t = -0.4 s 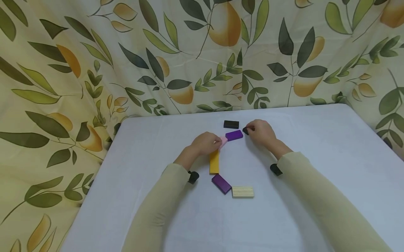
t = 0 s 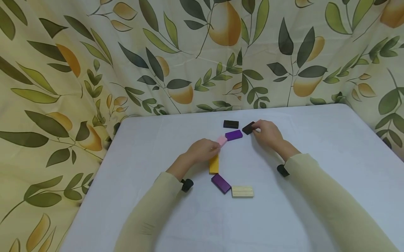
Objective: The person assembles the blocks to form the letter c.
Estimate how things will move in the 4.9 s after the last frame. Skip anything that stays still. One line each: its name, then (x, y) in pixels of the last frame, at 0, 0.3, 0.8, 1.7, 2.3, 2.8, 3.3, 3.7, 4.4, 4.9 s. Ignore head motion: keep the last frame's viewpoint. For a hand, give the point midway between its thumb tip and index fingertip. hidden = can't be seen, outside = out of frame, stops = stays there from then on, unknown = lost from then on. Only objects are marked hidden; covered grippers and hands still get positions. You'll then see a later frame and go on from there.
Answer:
black rectangular block: (249, 128) (249, 128) (248, 130) (253, 139) (256, 149) (259, 159) (259, 168) (259, 175) (259, 180) (258, 183)
left hand: (228, 149) (237, 163) (248, 183) (252, 192) stops
right hand: (260, 129) (259, 130) (256, 132) (260, 143) (265, 152) (268, 161) (269, 170) (269, 178) (269, 184) (268, 187)

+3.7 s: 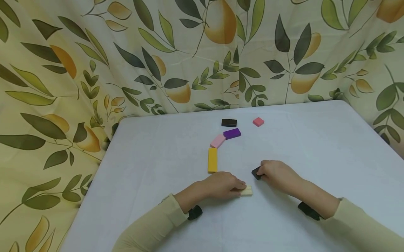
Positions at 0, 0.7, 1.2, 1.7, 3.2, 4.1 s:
black rectangular block: (257, 173) (257, 179) (256, 181) (256, 184) stops
right hand: (267, 176) (266, 182) (266, 185) (265, 188) stops

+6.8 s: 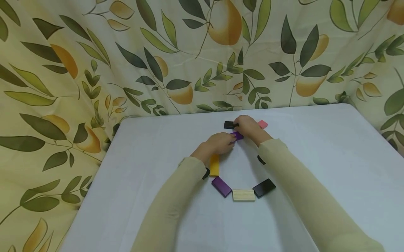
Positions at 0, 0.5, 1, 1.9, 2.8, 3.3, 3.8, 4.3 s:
black rectangular block: (231, 125) (236, 126) (243, 128) (248, 131) (250, 133) stops
right hand: (242, 125) (247, 126) (254, 129) (260, 132) (263, 135) stops

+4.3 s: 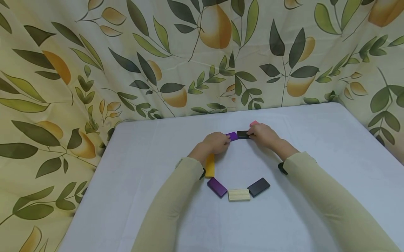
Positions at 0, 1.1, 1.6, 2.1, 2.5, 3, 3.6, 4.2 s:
small coral pink square block: (254, 124) (254, 124) (254, 124) (254, 124) (255, 126) (254, 125) (255, 127) (264, 138)
left hand: (237, 143) (237, 143) (236, 142) (238, 141) (247, 149) (264, 173) (265, 182) (266, 186)
right hand: (256, 136) (257, 137) (256, 137) (259, 128) (262, 125) (260, 126) (262, 129) (273, 139)

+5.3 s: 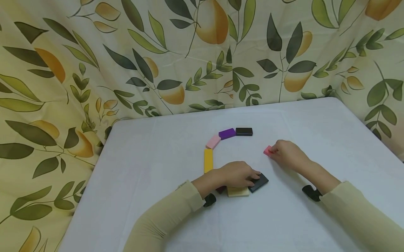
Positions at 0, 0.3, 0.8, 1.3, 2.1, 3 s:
small coral pink square block: (268, 151) (269, 156) (267, 163) (267, 167) (267, 170) (266, 170)
right hand: (277, 153) (277, 159) (277, 166) (276, 171) (276, 175) (274, 175)

